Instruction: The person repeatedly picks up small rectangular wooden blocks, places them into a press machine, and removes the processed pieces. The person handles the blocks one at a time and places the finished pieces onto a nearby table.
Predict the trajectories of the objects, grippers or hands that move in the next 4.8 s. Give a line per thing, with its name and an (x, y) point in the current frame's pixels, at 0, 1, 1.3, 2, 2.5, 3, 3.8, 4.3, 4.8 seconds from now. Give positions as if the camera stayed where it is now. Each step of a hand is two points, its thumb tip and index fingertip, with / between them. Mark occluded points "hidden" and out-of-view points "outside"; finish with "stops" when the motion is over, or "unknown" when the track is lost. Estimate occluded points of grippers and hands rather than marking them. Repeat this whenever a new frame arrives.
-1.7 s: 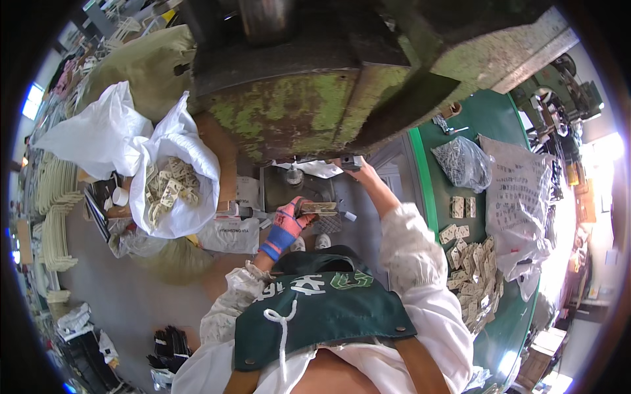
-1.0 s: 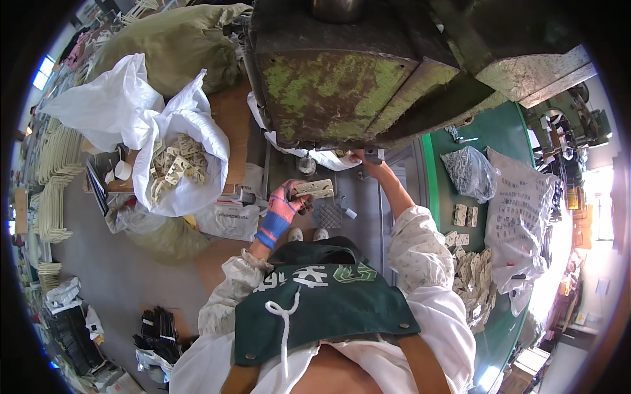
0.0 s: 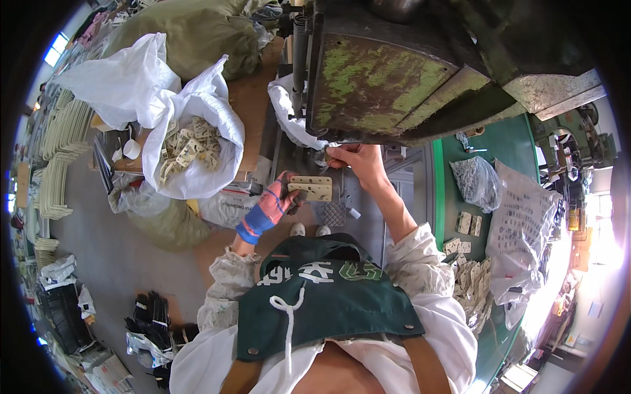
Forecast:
cream perforated hinge plate: (311, 188) (333, 153) (336, 152) (335, 153) (337, 151) (333, 154) (329, 153) (340, 154) (336, 155)
left hand: (295, 191)/(296, 177) (321, 158)/(320, 157) (316, 154)/(321, 165) (313, 153)/(314, 164) (317, 160)/(321, 170) (350, 190)/(355, 198) (314, 150)/(315, 164) (316, 157)/(320, 161) (316, 164)/(321, 155)
right hand: (332, 151)/(333, 147) (347, 143)/(343, 146) (347, 138)/(347, 132) (362, 140)/(359, 139) (365, 136)/(362, 136) (365, 190)/(361, 185) (337, 148)/(342, 138) (357, 160)/(355, 151) (350, 166)/(352, 160)

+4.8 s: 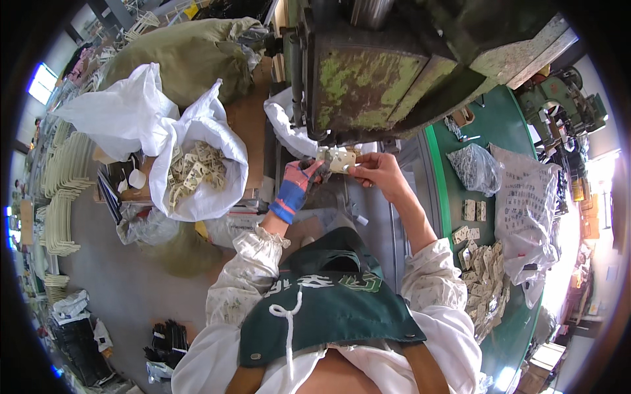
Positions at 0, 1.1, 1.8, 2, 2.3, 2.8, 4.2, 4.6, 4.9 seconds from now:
cream perforated hinge plate: (337, 161) (316, 178) (298, 162) (315, 160) stops
left hand: (320, 172)/(324, 163) (301, 186)/(309, 203) (291, 179)/(297, 178) (299, 168)/(307, 175) (305, 169)/(310, 173) (302, 167)/(309, 174) (304, 169)/(307, 172) (307, 169)/(306, 174) (306, 169)/(312, 172)
right hand: (352, 169)/(353, 163) (341, 194)/(339, 187) (336, 156)/(338, 158) (331, 163)/(332, 165) (342, 167)/(341, 164) (353, 152)/(350, 142) (356, 150)/(353, 147) (336, 158)/(337, 157) (335, 158)/(336, 155)

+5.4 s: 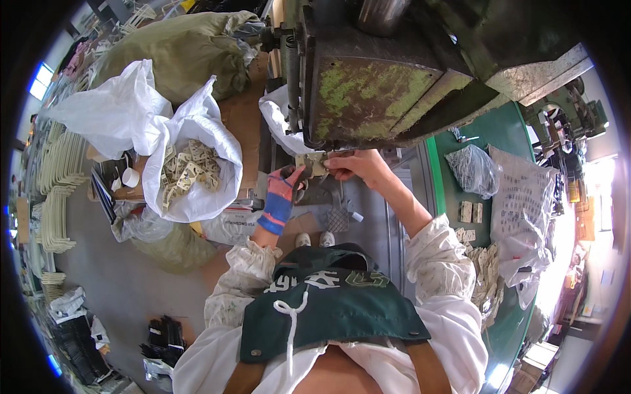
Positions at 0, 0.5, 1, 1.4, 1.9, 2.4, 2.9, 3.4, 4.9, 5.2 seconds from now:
cream perforated hinge plate: (312, 164) (317, 163) (317, 163) (317, 162) (327, 155) (326, 160) stops
left hand: (303, 173)/(309, 172) (299, 187)/(304, 170) (300, 170)/(304, 173) (301, 175)/(304, 168) (306, 172)/(317, 159) (305, 181)/(313, 166) (303, 170)/(309, 160) (310, 176)/(312, 167) (305, 186)/(309, 162) (306, 167)/(307, 166)
right hand: (330, 162)/(332, 161) (331, 165)/(337, 165) (324, 169)/(330, 169) (325, 168)/(341, 170) (334, 161)/(340, 157) (334, 163)/(337, 160) (329, 160)/(330, 157) (333, 164)/(341, 159) (338, 164)/(348, 165) (337, 164)/(349, 166)

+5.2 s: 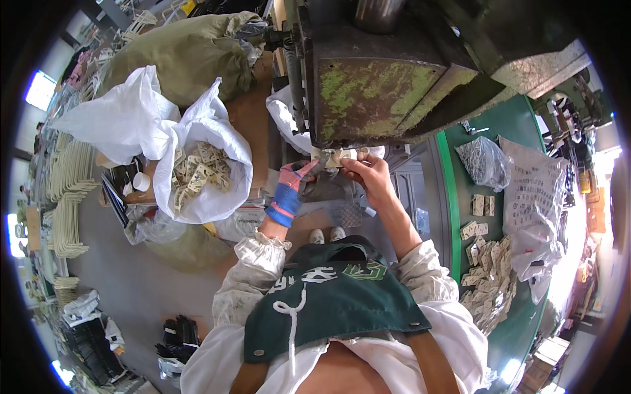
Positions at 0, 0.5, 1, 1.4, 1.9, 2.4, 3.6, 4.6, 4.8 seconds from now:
white woven sack of plates: (202, 165) (202, 165) (202, 165) (202, 165) (202, 165) (202, 165) (202, 165) (198, 167) (203, 147)
left hand: (315, 163)/(317, 162) (315, 163)/(318, 164) (312, 170)/(317, 158) (321, 170)/(328, 156) (320, 173)/(328, 160) (320, 168)/(321, 164) (317, 166)/(323, 167) (226, 184)/(214, 165) (209, 159)/(200, 147)
right hand: (347, 160)/(359, 161) (352, 156)/(351, 160) (351, 160)/(350, 162) (359, 151)/(360, 151) (360, 152)/(359, 151) (359, 160)/(358, 157) (356, 155)/(357, 156) (244, 188)/(250, 194) (242, 143)/(243, 150)

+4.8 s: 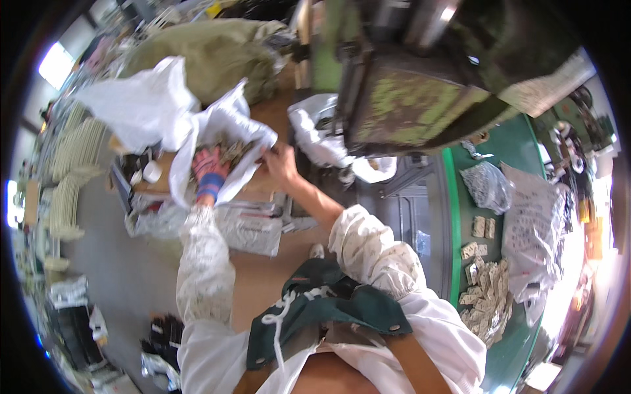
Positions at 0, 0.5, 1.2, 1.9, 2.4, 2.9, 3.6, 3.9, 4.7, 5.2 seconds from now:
cream perforated hinge plate: (490, 229) (490, 229) (491, 223) (367, 208) (349, 202) (334, 198) (360, 171) (358, 167) stops
white woven sack of plates: (221, 148) (224, 164) stops
left hand: (223, 162)/(215, 148) (338, 238)/(333, 226) (391, 237)/(394, 228) (355, 212)/(354, 196) (335, 207)/(332, 198) (320, 200)/(319, 198) (343, 177)/(342, 175) (345, 170)/(338, 178) (331, 164)/(336, 175) (336, 170)/(341, 181)
right hand: (260, 148)/(260, 155) (328, 260)/(327, 249) (483, 228)/(493, 227) (375, 164)/(371, 162) (366, 150)/(364, 148) (360, 180)/(356, 171) (374, 176)/(373, 168) (372, 162)/(368, 162) (368, 163)/(367, 154) (372, 171)/(368, 168)

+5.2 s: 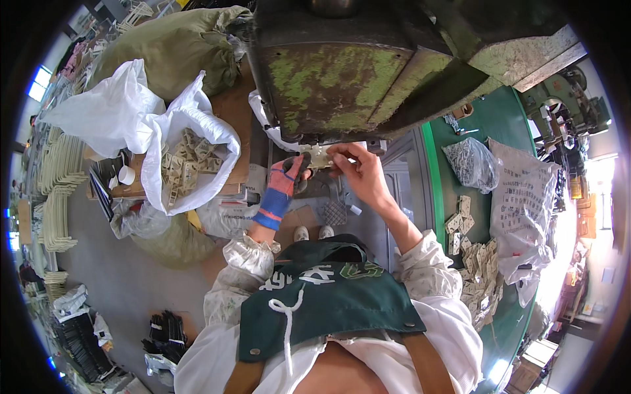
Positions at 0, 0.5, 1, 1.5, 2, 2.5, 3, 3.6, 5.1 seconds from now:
cream perforated hinge plate: (317, 157) (313, 157) (325, 156) (324, 158) (323, 167) (288, 180) (298, 176) (291, 157) (303, 158)
left hand: (300, 157)/(307, 168) (303, 155)/(311, 167) (310, 161)/(306, 169) (304, 158)/(306, 162) (306, 169)/(304, 170) (278, 191)/(273, 187) (283, 185)/(286, 186) (281, 174)/(288, 169) (292, 166)/(296, 158)
right hand: (337, 157)/(334, 154) (320, 154)/(323, 154) (322, 150)/(326, 142) (339, 152)/(343, 149) (343, 131)/(341, 126) (345, 140)/(345, 137) (347, 141)/(347, 139) (322, 157)/(320, 158) (320, 153)/(323, 149)

